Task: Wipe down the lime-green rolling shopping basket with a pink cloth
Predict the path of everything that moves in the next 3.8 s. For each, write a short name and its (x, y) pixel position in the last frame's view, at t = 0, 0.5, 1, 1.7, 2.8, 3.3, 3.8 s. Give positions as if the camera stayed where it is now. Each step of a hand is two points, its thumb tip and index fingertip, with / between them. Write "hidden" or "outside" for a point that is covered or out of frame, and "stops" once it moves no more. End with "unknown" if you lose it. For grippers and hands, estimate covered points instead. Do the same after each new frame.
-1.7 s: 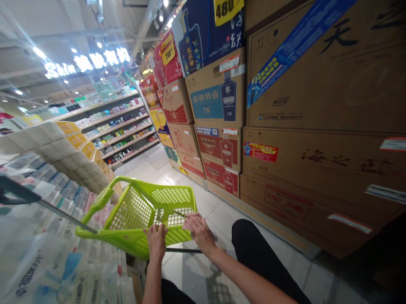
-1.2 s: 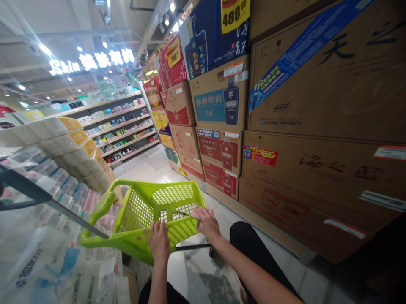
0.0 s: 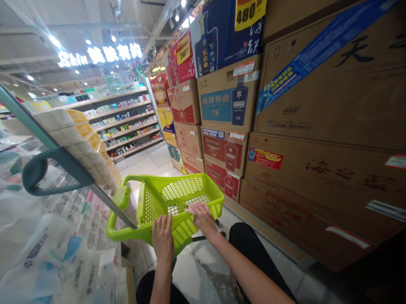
pink cloth: (195, 208) (206, 205) (169, 215) (156, 216) (212, 200) hidden hidden
left hand: (166, 228)/(171, 214) (165, 235)/(172, 214) (137, 227)/(120, 223) (137, 229)/(135, 218) (167, 219)/(168, 216) (177, 217)/(177, 214) (182, 217)/(183, 209)
right hand: (196, 213)/(189, 206) (198, 209)/(197, 203) (174, 221)/(167, 215) (153, 225)/(147, 218) (211, 201)/(216, 194) unknown

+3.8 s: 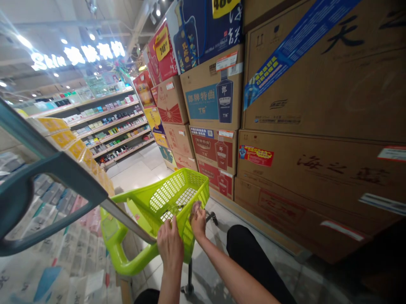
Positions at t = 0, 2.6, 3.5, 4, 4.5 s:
lime-green shopping cart with pole: (159, 215) (148, 215) (138, 229) (145, 234) (145, 232)
pink cloth: hidden (178, 215) (183, 229) (185, 244) (189, 241)
left hand: (173, 232)/(174, 222) (155, 245)/(155, 232) (170, 256)/(168, 240) (146, 210)/(148, 214) (157, 218)/(157, 216)

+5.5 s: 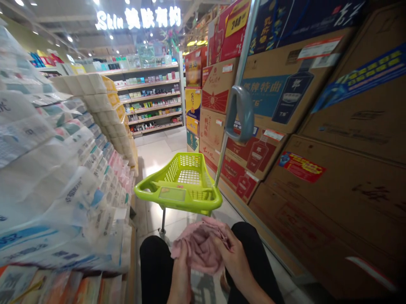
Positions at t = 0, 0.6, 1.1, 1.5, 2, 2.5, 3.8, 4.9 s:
pink cloth: (201, 245) (194, 250) (194, 272) (193, 258) (193, 250) (190, 245) (193, 260) (185, 267)
left hand: (186, 238)/(194, 236) (168, 240)/(171, 237) (169, 242)/(181, 241) (177, 254)/(180, 250) (162, 254)/(161, 245) (158, 249)/(158, 236) (182, 260)/(184, 258) (178, 252)/(183, 241)
right hand: (212, 235)/(208, 223) (224, 220)/(220, 226) (202, 236)/(200, 241) (214, 237)/(214, 235) (228, 249)/(223, 251) (220, 246)/(211, 231) (208, 237)/(206, 236) (194, 260)/(186, 252)

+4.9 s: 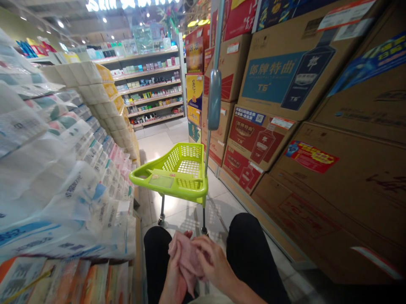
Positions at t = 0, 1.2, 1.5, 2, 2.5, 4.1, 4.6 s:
lime-green shopping cart with pole: (177, 171) (182, 174) (185, 176) (187, 177) stops
pink cloth: (187, 258) (216, 164) (224, 150) (225, 151) (241, 167) hidden (224, 183)
left hand: (180, 243)/(185, 233) (174, 188)/(171, 181) (182, 191)/(178, 184) (186, 192)/(180, 184) (182, 191)/(177, 183) (170, 188)/(167, 181) (176, 189)/(172, 180)
right hand: (196, 251)/(188, 243) (210, 167)/(219, 158) (219, 152)/(226, 149) (225, 158)/(225, 153) (241, 176)/(238, 163) unknown

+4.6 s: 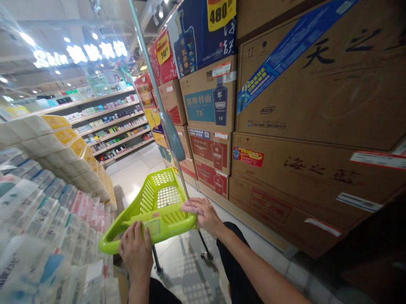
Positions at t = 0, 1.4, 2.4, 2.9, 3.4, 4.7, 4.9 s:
pink cloth: (190, 208) (196, 201) (183, 209) (179, 216) (179, 203) (183, 192) (169, 213)
left hand: (145, 231)/(141, 222) (168, 210)/(159, 210) (137, 233)/(135, 223) unknown
right hand: (199, 216)/(184, 209) (191, 212)/(198, 194) (178, 211)/(181, 198) (172, 211)/(176, 202) (181, 214)/(178, 198) (185, 206)/(172, 193) (178, 221)/(163, 206)

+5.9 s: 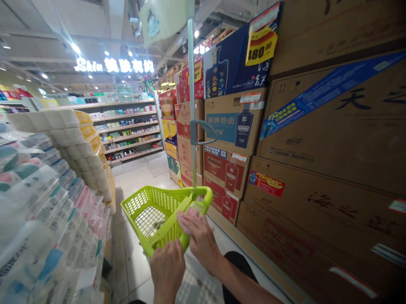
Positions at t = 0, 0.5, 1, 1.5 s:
lime-green shopping cart with pole: (162, 217) (160, 224) stops
pink cloth: (188, 219) (195, 200) (185, 220) hidden
left hand: (176, 241)/(177, 251) (193, 249)/(188, 255) (198, 253)/(194, 259) (194, 270)/(166, 248)
right hand: (198, 225)/(184, 211) (194, 200)/(191, 206) (186, 216)/(187, 222) (185, 244)/(188, 250)

